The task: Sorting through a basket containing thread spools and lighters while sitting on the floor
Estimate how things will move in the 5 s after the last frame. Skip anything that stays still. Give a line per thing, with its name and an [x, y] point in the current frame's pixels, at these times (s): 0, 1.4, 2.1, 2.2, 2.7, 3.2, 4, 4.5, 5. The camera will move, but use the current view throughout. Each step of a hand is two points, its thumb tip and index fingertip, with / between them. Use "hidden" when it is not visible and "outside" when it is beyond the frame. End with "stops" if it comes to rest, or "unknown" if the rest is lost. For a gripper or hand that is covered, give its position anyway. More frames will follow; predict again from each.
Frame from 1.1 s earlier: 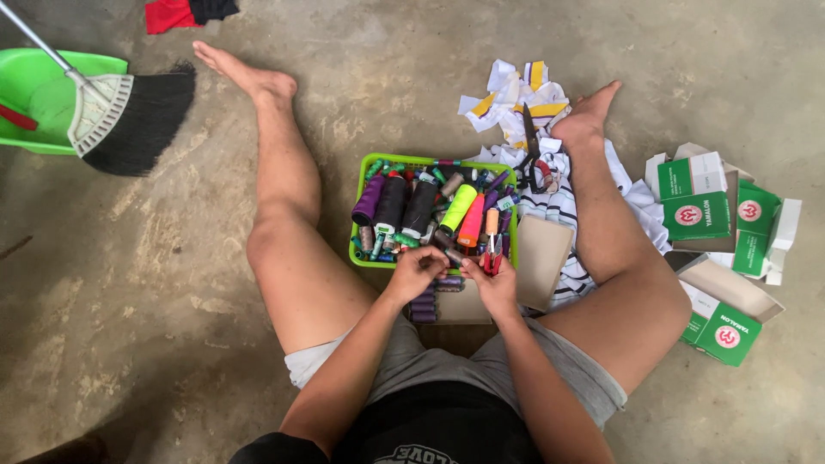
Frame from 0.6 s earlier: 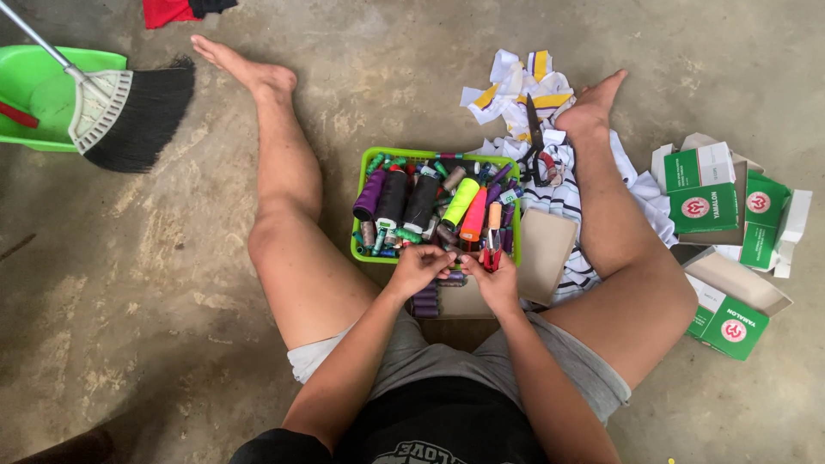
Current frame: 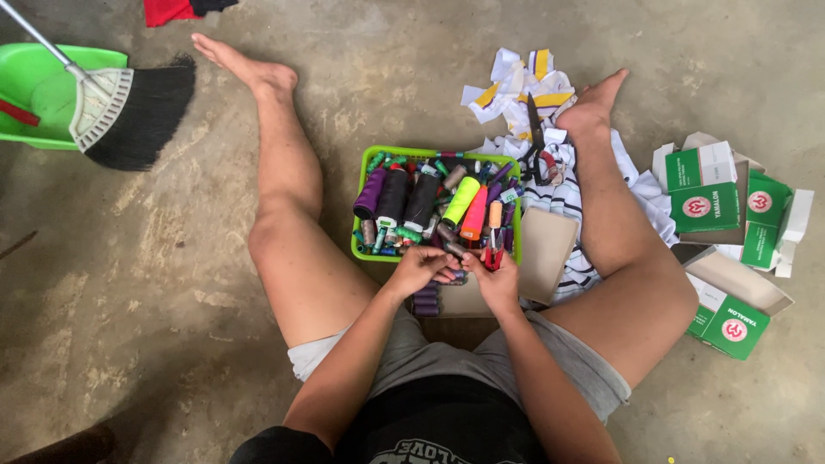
left hand: [452, 259]/[456, 264] [448, 255]/[451, 259] [448, 261]/[451, 260] [449, 260]/[451, 260] [450, 258]/[451, 260] [449, 260]/[453, 260] [448, 260]/[451, 257] [449, 258]/[446, 246] [449, 260]/[448, 242]

